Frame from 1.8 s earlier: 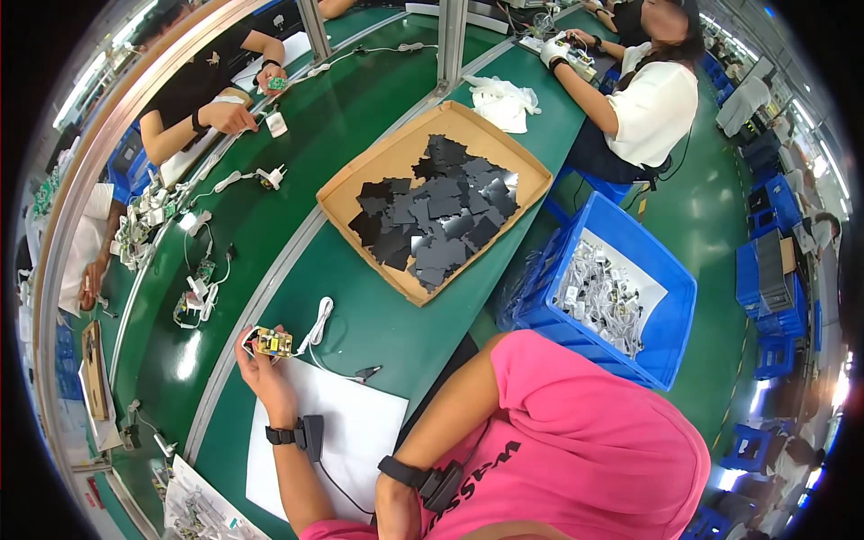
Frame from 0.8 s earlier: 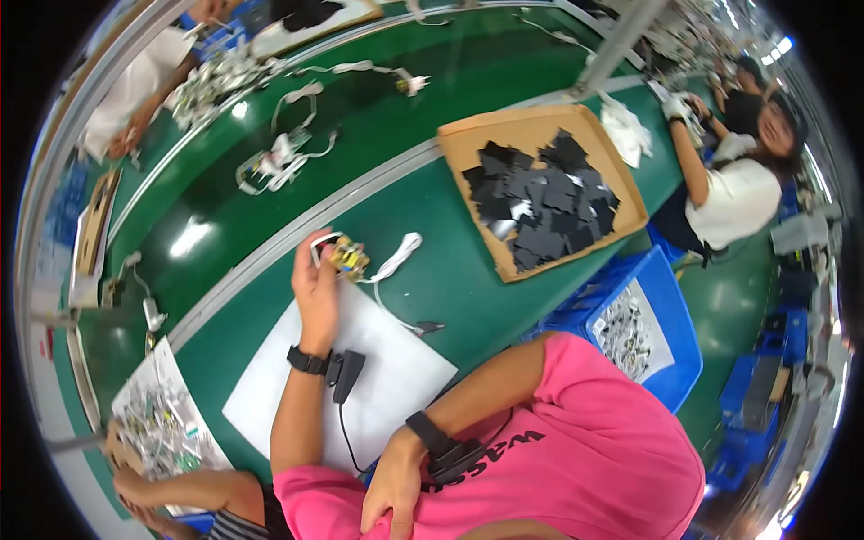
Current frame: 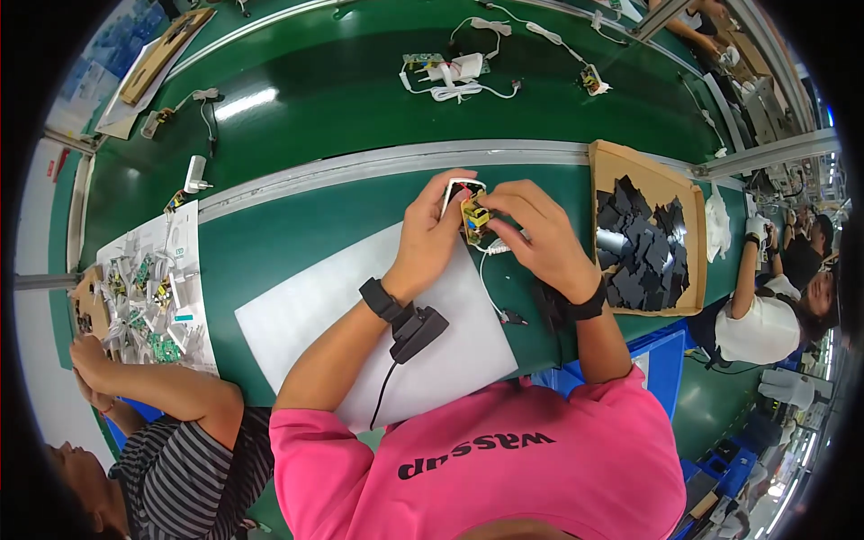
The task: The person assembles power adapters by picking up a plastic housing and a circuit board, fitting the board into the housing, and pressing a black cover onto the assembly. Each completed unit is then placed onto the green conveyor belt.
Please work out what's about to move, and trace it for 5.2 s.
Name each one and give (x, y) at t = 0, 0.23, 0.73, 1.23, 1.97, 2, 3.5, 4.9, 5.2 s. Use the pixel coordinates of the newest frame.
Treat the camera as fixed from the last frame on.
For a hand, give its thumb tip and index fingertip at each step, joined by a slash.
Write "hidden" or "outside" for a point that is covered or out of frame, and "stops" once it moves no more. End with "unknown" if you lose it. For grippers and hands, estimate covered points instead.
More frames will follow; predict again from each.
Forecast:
white power adapter with circuit board and cable: (471, 212) (470, 220) (468, 212) (462, 193) (472, 211) (471, 208) (494, 190) (432, 201) (424, 202)
left hand: (463, 196)/(471, 177) (463, 198)/(472, 178) (455, 191)/(468, 173) (437, 175)/(465, 165) (459, 191)/(480, 186) (460, 193)/(480, 187) (484, 211)/(486, 192) (425, 202)/(423, 173) (423, 205)/(420, 170)
right hand: (498, 225)/(486, 203) (499, 225)/(485, 203) (495, 221)/(485, 202) (486, 212)/(471, 187) (497, 197)/(487, 174) (497, 196)/(488, 173) (494, 189)/(495, 163) (448, 210)/(444, 190) (442, 207)/(434, 185)

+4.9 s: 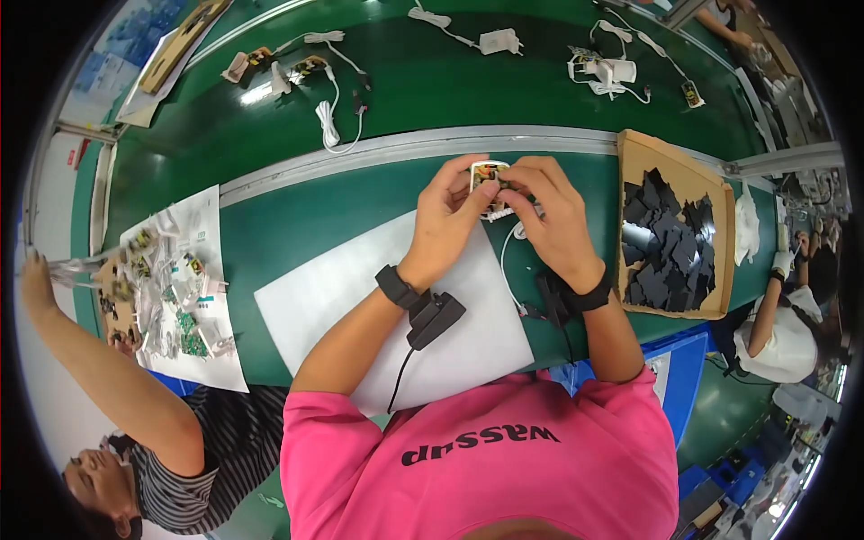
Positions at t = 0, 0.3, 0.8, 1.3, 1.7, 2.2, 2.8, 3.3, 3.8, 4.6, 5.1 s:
white power adapter with circuit board and cable: (490, 185) (485, 185) (486, 185) (720, 58) (669, 43) stops
white power adapter with circuit board and cable: (599, 70) (599, 70) (599, 70) (599, 70) (599, 70) (596, 26) (496, 170) (459, 208) (448, 240) (430, 224) (455, 194)
left hand: (490, 187)/(488, 160) (488, 189)/(486, 157) (489, 192)/(486, 158) (484, 183)/(494, 164) (476, 190)/(486, 173) (475, 195)/(487, 182) (439, 186)/(476, 178) (435, 193)/(473, 185) (419, 186)/(467, 208) (423, 183)/(434, 167) (442, 192)/(448, 164)
right hand: (510, 195)/(510, 177) (506, 192)/(500, 172) (500, 203)/(490, 174) (730, 75)/(732, 57) (678, 30)/(675, 20) (577, 25)/(585, 25) (517, 193)/(511, 166) (498, 222)/(494, 177) (488, 286)/(485, 256) (462, 223)/(444, 172) (498, 197)/(495, 157)

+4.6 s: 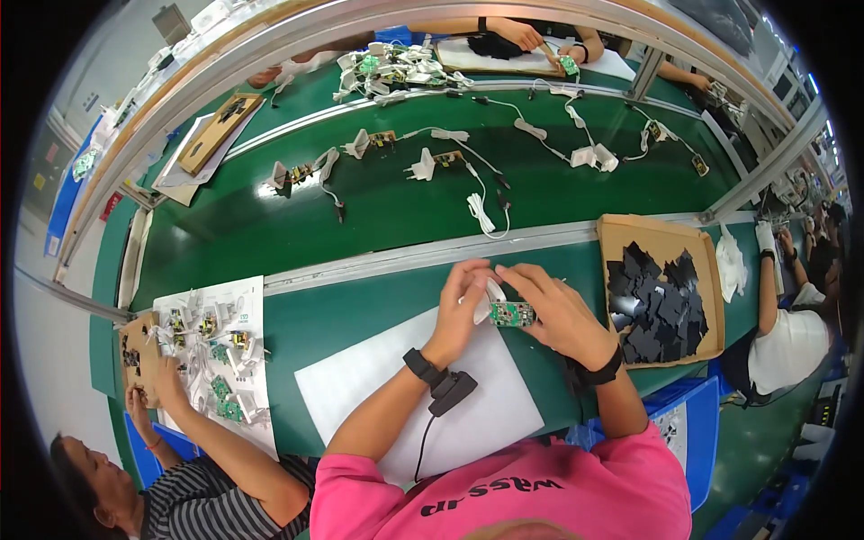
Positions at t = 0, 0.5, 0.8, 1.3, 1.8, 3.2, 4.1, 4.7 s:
white power adapter with circuit board and cable: (499, 309) (519, 284) (523, 291) (506, 295) (499, 295) (506, 299) (487, 286) (481, 284)
thin black cover sheet: hidden hidden hidden hidden (639, 263) (497, 300) (480, 270) hidden
left hand: (485, 278)/(491, 264) (502, 284)/(503, 261) (506, 290)/(510, 265) (505, 301)/(508, 283) (501, 295)/(503, 282) (505, 302)/(513, 289) (479, 275)/(489, 257) (466, 268)/(486, 260)
right hand: (521, 308)/(509, 266) (549, 283)/(544, 252) (550, 281)/(538, 258) (584, 243)/(587, 225) (645, 263)/(644, 252) (543, 289)/(522, 271) (508, 299)/(499, 281) (492, 307)/(483, 283)

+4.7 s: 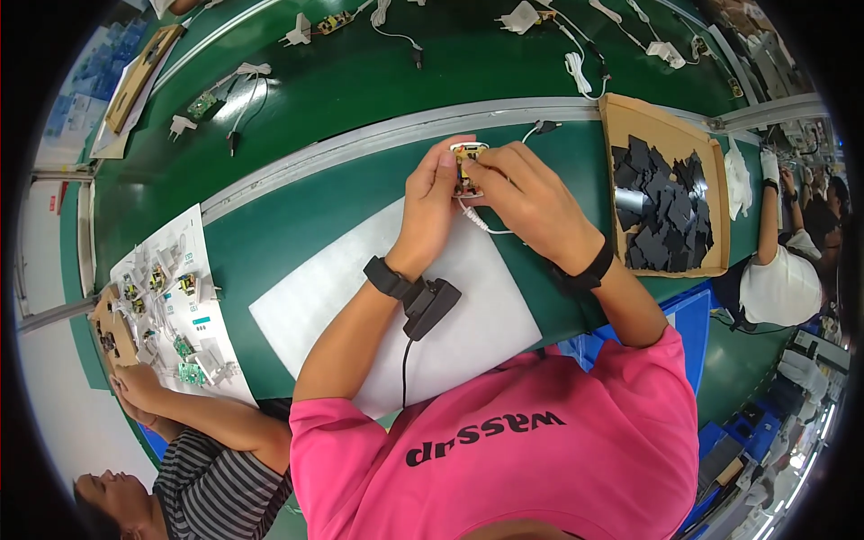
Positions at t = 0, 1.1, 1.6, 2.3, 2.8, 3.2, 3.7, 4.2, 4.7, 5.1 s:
white power adapter with circuit board and cable: (470, 170) (473, 167) (502, 165) (505, 163) (499, 163) (497, 157) (512, 159) (522, 165) (639, 28) (639, 28)
white power adapter with circuit board and cable: (525, 18) (525, 18) (525, 18) (525, 18) (525, 18) (525, 18) (525, 18) (525, 18) (525, 18) (636, 35)
left hand: (447, 151)/(472, 140) (461, 167)/(469, 154) (487, 187)/(473, 150) (485, 195)/(477, 162) (482, 185)/(484, 157) (482, 174)/(480, 142) (478, 180)/(476, 146) (468, 178)/(466, 142) (471, 170)/(474, 144) (463, 177)/(471, 156)
right hand: (484, 198)/(472, 168) (493, 180)/(490, 171) (499, 185)/(504, 156) (489, 187)/(491, 153) (494, 191)/(490, 152) (501, 181)/(497, 157) (496, 181)/(489, 159) (496, 185)/(484, 160) (666, 63)/(678, 60) (616, 28)/(619, 25)

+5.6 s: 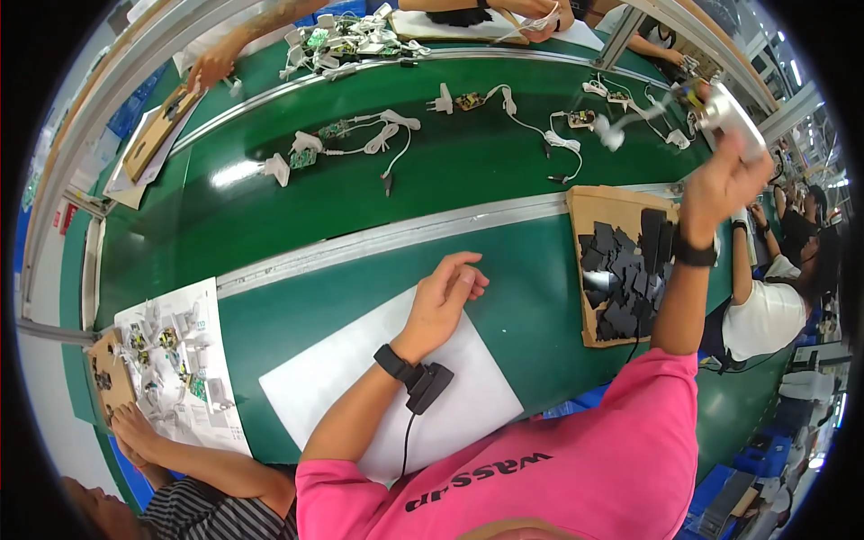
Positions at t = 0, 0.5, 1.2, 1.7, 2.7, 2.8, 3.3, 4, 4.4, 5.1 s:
white power adapter with circuit board and cable: (724, 117) (486, 260) (482, 273) (465, 284) (465, 268) (464, 270) (458, 266) (457, 280) (431, 290) (423, 275)
thin black cover sheet: hidden hidden hidden hidden hidden hidden (456, 275) (449, 281) (432, 267) hidden
left hand: (468, 273)/(477, 258) (468, 278)/(474, 256) (466, 281)/(471, 248) (473, 286)/(480, 266) (454, 262)/(464, 251) (450, 260)/(462, 251) (446, 263)/(454, 248) (453, 280)/(460, 263) (431, 272)/(438, 249) (403, 262)/(425, 242)
right hand: (728, 127)/(728, 119) (477, 298)/(469, 281) (517, 283)/(503, 252) (516, 259)/(493, 237) (591, 235)/(588, 226) (569, 250)/(564, 240) (473, 304)/(469, 293) (505, 277)/(475, 257) (465, 341)/(443, 321) (447, 291)/(424, 271)

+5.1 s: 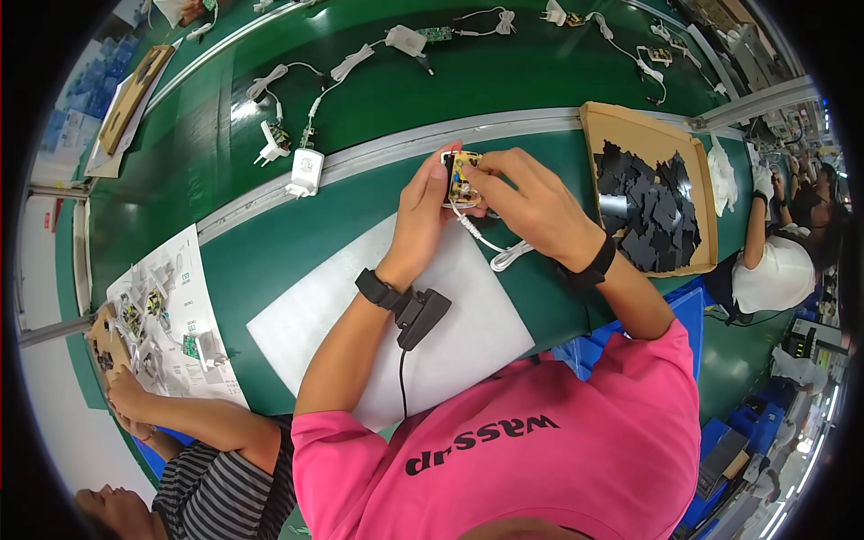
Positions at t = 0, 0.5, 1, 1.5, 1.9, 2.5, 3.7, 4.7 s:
white power adapter with circuit board and cable: (463, 180) (457, 184) (455, 187) (441, 191) (426, 184) (418, 194) (393, 204) (426, 135)
left hand: (441, 164)/(461, 145) (433, 167)/(455, 151) (438, 170)/(463, 162) (427, 178)/(449, 168) (433, 192)/(422, 153) (433, 208)/(415, 163) (388, 205)/(397, 181) (353, 207)/(371, 183)
right hand: (492, 195)/(471, 170) (473, 209)/(459, 186) (478, 196)/(469, 173) (461, 192)/(453, 172) (454, 191)/(446, 159) (442, 202)/(442, 158) (409, 214)/(398, 183) (467, 142)/(442, 111)

